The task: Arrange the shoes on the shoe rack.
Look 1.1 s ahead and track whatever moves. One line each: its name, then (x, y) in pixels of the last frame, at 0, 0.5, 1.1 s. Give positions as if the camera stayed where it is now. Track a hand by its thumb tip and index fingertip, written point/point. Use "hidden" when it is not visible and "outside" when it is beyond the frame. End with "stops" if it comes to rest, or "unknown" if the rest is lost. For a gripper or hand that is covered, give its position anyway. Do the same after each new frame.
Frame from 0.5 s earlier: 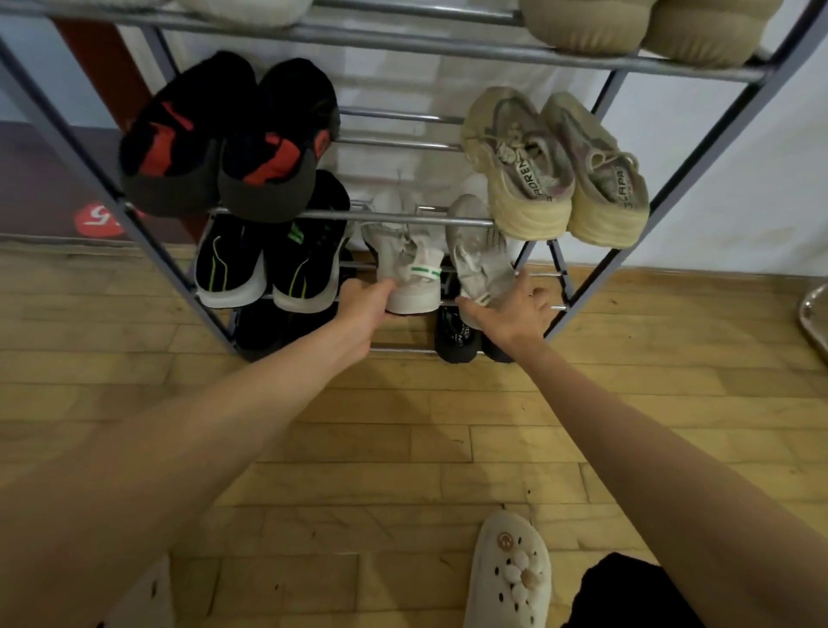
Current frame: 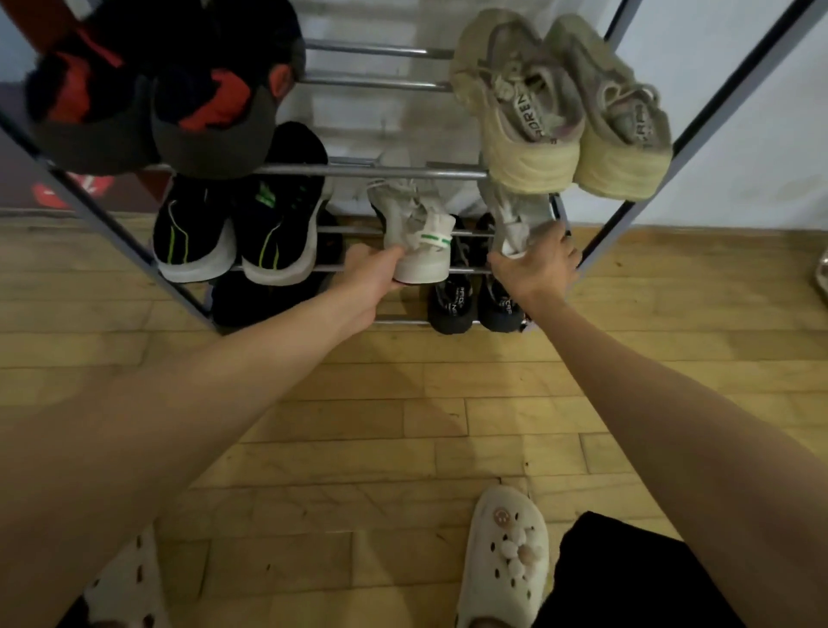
white sneaker with green stripes: (417, 233) (472, 222) (473, 227)
white sneaker with green stripes: (520, 220) (538, 221) (540, 231)
left hand: (405, 249)/(391, 255) (454, 241)/(446, 247) (447, 261)/(438, 262)
right hand: (491, 249)/(553, 229) (506, 246)/(547, 226) (532, 304)/(552, 257)

